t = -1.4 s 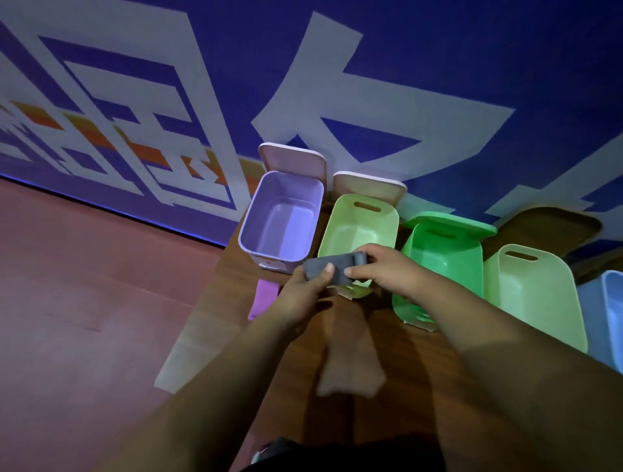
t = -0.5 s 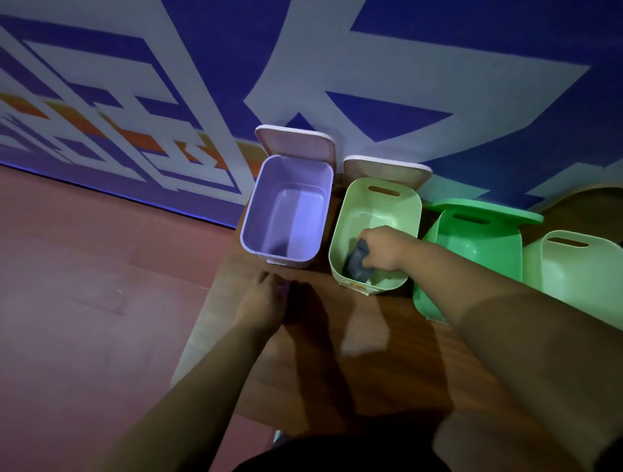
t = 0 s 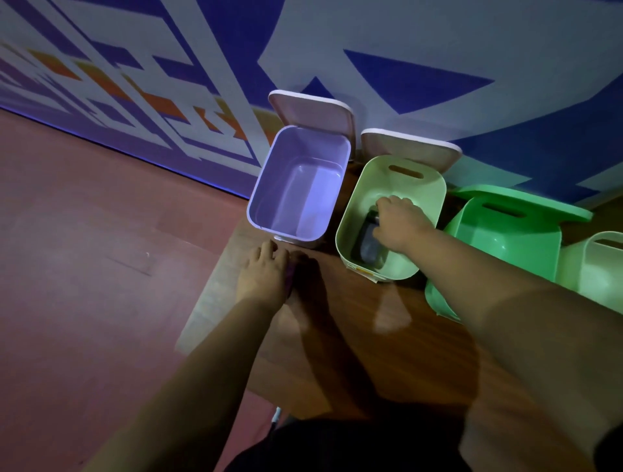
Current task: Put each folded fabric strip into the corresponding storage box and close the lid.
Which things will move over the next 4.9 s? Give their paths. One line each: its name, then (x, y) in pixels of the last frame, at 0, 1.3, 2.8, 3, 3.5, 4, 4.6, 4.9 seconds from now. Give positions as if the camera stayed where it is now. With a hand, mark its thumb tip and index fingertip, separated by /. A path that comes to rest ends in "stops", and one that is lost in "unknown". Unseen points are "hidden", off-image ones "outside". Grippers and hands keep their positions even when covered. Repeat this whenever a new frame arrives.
purple folded fabric strip: (289, 272) (326, 223) (294, 220) (294, 220) (294, 220) (294, 220) hidden hidden
pale pink box lid: (312, 114) (312, 114) (312, 114) (312, 114) (313, 126) (293, 169) (294, 198) (295, 199)
left hand: (287, 280)/(280, 262) (312, 230)/(306, 221) (248, 181)/(246, 176) (256, 134)/(255, 113) (267, 113)/(278, 110) (241, 201)/(248, 196) (246, 240)/(248, 232) (244, 238)/(249, 229)
right hand: (379, 226)/(385, 214) (345, 226)/(348, 215) (302, 176)/(301, 183) (325, 141)/(323, 140) (344, 135)/(339, 140) (310, 222)/(308, 214) (303, 261)/(303, 258) (301, 260)/(301, 259)

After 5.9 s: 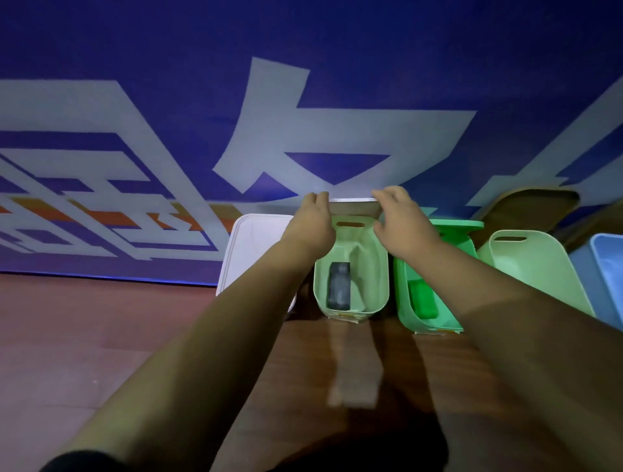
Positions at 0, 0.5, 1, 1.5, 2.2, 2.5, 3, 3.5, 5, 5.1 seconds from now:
pale pink box lid: (352, 205) (352, 206) (351, 254) (352, 266) (346, 260) stops
green box lid: (453, 225) (453, 225) (453, 225) (453, 225) (453, 225) (438, 226) (434, 226) (440, 239) (435, 276) (429, 270)
left hand: (321, 228)/(325, 200) (326, 205)/(325, 199) (325, 298)/(323, 293) (326, 311)/(330, 298) (365, 281)/(369, 275) (415, 236)/(413, 216) (434, 226)/(422, 215) (433, 263)/(429, 250) (452, 337)/(446, 317) (457, 329)/(445, 312)
right hand: (380, 224)/(373, 195) (382, 203)/(377, 200) (384, 308)/(376, 298) (384, 325)/(376, 315) (418, 287)/(412, 285) (482, 239)/(481, 221) (477, 231)/(474, 215) (493, 265)/(487, 244) (517, 345)/(502, 333) (516, 338)/(499, 328)

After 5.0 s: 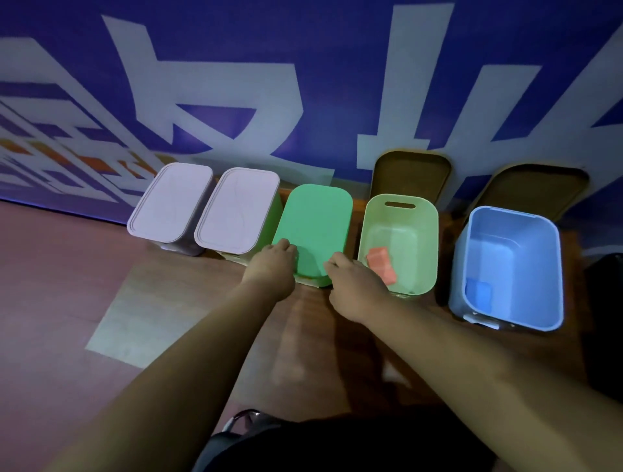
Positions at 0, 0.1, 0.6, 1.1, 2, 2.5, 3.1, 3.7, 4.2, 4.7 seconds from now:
brown box lid: (410, 176) (410, 176) (410, 176) (411, 178) (402, 228) (399, 242) (397, 233) stops
brown box lid: (531, 190) (531, 190) (531, 190) (531, 190) (531, 190) (531, 190) (531, 190) (522, 190) (509, 198) (502, 233)
left hand: (283, 273)/(290, 259) (290, 267)/(291, 254) (374, 201)/(377, 190) (387, 165)/(391, 157) (373, 272)/(379, 255) (370, 285)/(380, 273) (386, 272)/(384, 260) (517, 191)/(526, 167) (522, 180)/(521, 181) (510, 266)/(513, 254)
right hand: (337, 287)/(332, 277) (335, 281)/(332, 273) (420, 197)/(418, 187) (435, 169)/(437, 155) (423, 278)/(424, 261) (422, 293)/(417, 285) (434, 284)/(428, 282) (583, 202)/(597, 171) (588, 195)/(581, 188) (578, 280)/(571, 260)

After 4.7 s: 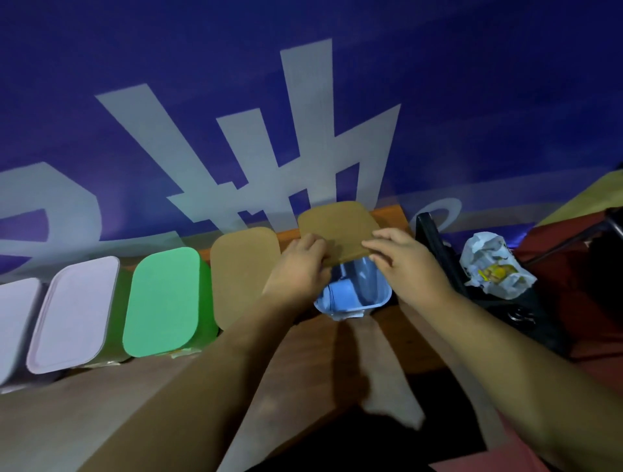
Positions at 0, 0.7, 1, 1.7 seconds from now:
brown box lid: (340, 232) (344, 249) (344, 253) (344, 255)
left hand: (326, 267)/(325, 256) (329, 297)/(327, 280) (329, 306)/(324, 290) (328, 313)/(314, 278)
right hand: (376, 258)/(367, 243) (373, 298)/(367, 281) (375, 304)/(370, 289) (374, 304)/(371, 286)

